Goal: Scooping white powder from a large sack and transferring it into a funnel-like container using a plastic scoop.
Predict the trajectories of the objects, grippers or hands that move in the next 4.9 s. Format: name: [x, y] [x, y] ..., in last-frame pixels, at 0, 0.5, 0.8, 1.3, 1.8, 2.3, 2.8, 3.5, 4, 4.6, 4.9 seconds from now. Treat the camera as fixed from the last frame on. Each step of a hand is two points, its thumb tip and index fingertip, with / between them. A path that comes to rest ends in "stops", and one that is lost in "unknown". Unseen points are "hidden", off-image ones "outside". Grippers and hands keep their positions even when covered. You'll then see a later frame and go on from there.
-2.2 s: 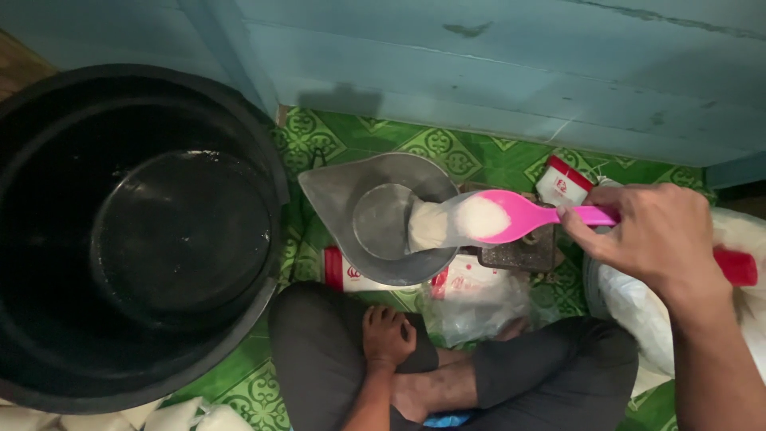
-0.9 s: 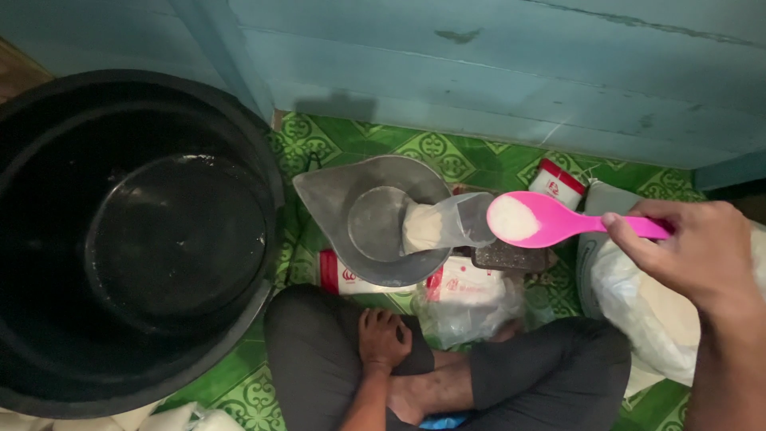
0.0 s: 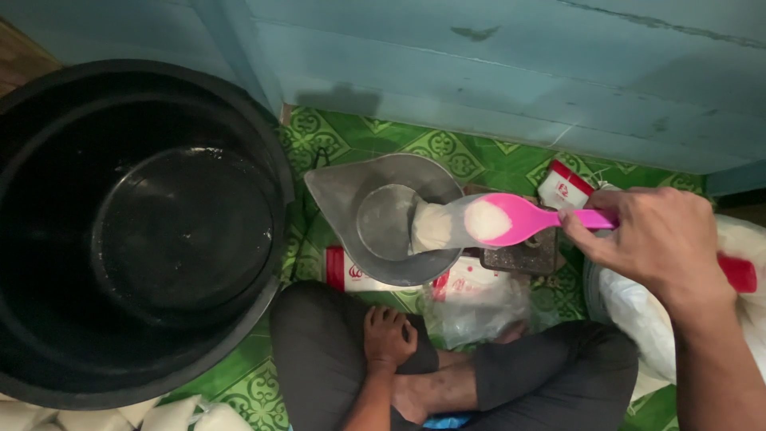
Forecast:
pink plastic spoon: [529, 219] [529, 220] [543, 222] [564, 226] [536, 218] [532, 219] [533, 219] [508, 225] [562, 229] [685, 304] [735, 332]
left hand: [408, 324]/[402, 321] [409, 324]/[402, 322] [408, 323]/[402, 322] [407, 322]/[401, 321] [407, 323]/[400, 322] [408, 324]/[402, 321] [409, 323]/[402, 323] [407, 324]/[401, 322] [408, 323]/[402, 320] [396, 321]/[390, 318] [389, 316]/[383, 312]
right hand: [571, 221]/[610, 202] [572, 220]/[610, 208] [592, 222]/[622, 212] [621, 226]/[652, 229] [578, 218]/[619, 214] [571, 222]/[613, 211] [575, 219]/[617, 219] [532, 232]/[572, 236] [615, 250]/[632, 253] [700, 349]/[679, 349] [741, 373]/[727, 369]

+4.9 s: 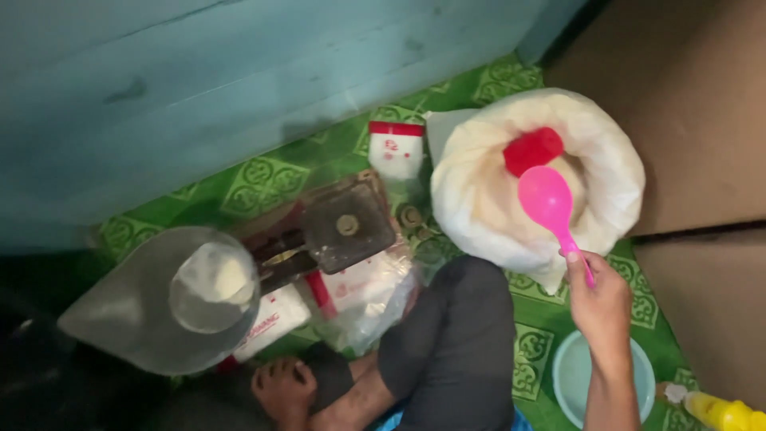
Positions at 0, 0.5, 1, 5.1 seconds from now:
pink plastic spoon: [557, 219] [552, 214] [540, 203] [543, 221]
left hand: [297, 366]/[293, 363] [291, 367]/[285, 366] [292, 369]/[283, 367] [408, 382]/[412, 372]
right hand: [572, 258]/[569, 256] [568, 269]/[568, 248] [555, 245]/[556, 236] [568, 255]/[559, 274]

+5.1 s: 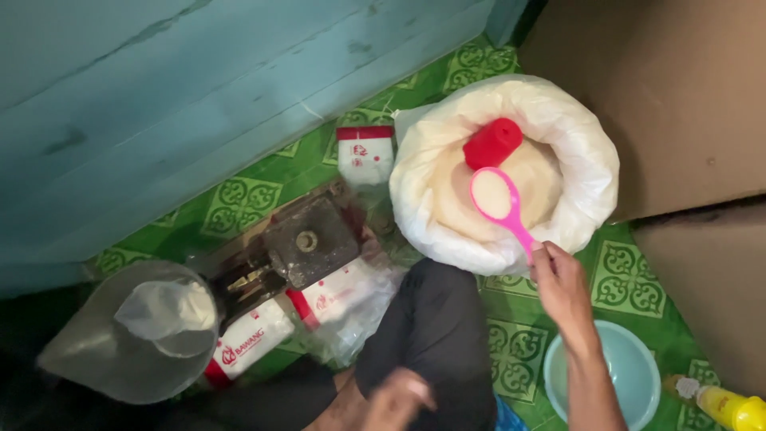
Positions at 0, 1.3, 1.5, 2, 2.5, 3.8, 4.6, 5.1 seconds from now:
pink plastic spoon: [509, 215] [239, 282] [231, 283] [222, 289] [213, 290] [211, 291] [199, 297] [196, 299]
left hand: [387, 389]/[389, 379] [302, 379]/[300, 377] stops
right hand: [536, 250]/[529, 271] [249, 277]/[291, 250] [240, 277]/[276, 245] [230, 284]/[260, 251] [215, 287]/[253, 250] [214, 290]/[252, 249] [199, 293]/[244, 257] [195, 295]/[243, 263]

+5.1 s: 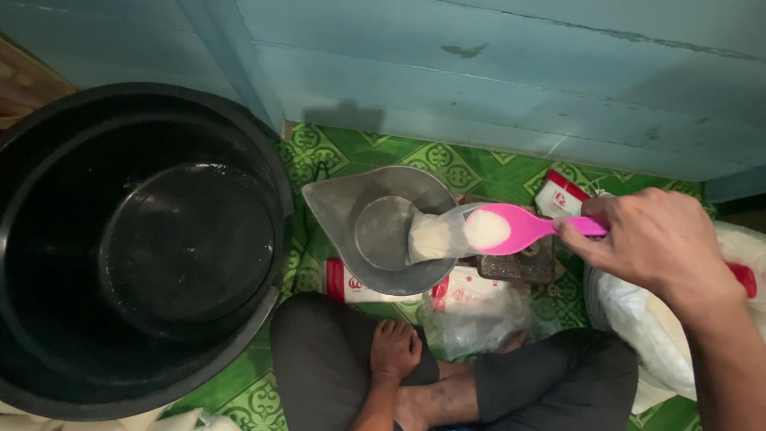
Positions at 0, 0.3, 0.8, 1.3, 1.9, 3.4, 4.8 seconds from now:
pink plastic spoon: [527, 227] [525, 227] [524, 225] [524, 224] [494, 226] [497, 223] [735, 350]
left hand: [415, 334]/[410, 332] [415, 333]/[410, 332] [415, 334]/[410, 332] [414, 334]/[409, 333] [414, 334]/[410, 331] [415, 333]/[410, 329] [374, 326]/[366, 322]
right hand: [567, 228]/[610, 232] [567, 227]/[610, 231] [561, 227]/[619, 231] [555, 222]/[620, 237] [521, 212]/[566, 247] [528, 233]/[566, 240] [748, 396]/[736, 394]

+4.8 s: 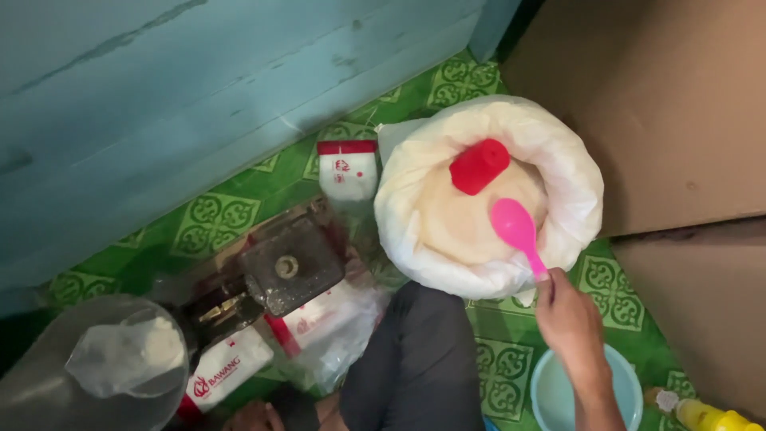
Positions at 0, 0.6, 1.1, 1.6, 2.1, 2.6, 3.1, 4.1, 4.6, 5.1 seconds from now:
pink plastic spoon: [523, 238] [503, 239] [500, 241] [492, 248] [493, 244] [491, 244] [493, 243] [494, 241] [496, 242] [453, 259]
right hand: [546, 281]/[547, 279] [520, 268]/[516, 280] [521, 279]/[514, 300] [511, 280]/[505, 305] [510, 277]/[505, 303] [509, 276]/[503, 295] [507, 278]/[509, 294] [513, 273]/[507, 297] [514, 274]/[508, 294] [487, 292]/[495, 314]

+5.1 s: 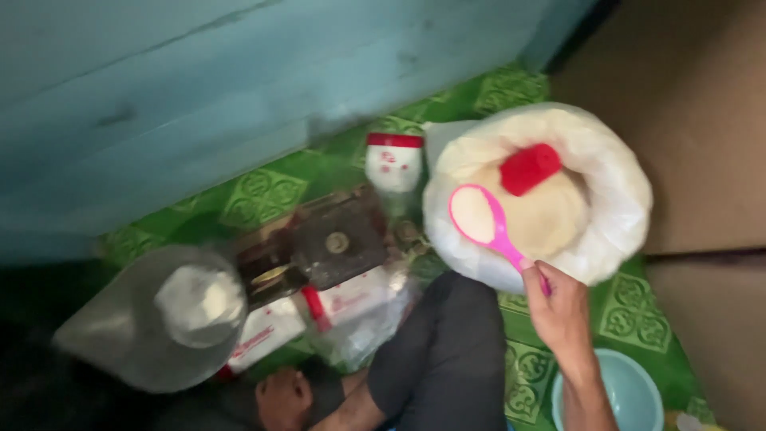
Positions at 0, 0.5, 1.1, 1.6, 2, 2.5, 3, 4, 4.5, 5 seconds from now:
pink plastic spoon: [496, 237] [338, 279] [264, 285] [251, 294] [240, 300] stops
left hand: [298, 376]/[294, 376] [304, 385]/[300, 380] [301, 389]/[300, 386] [300, 389]/[298, 390] [300, 389]/[298, 389] stops
right hand: [527, 271]/[533, 293] [374, 280]/[408, 288] [278, 281]/[319, 253] [256, 273]/[294, 253] [241, 285]/[289, 269] [242, 287]/[289, 270] [240, 288]/[286, 265] [243, 284]/[294, 268] [237, 289]/[285, 274] [241, 284]/[287, 267]

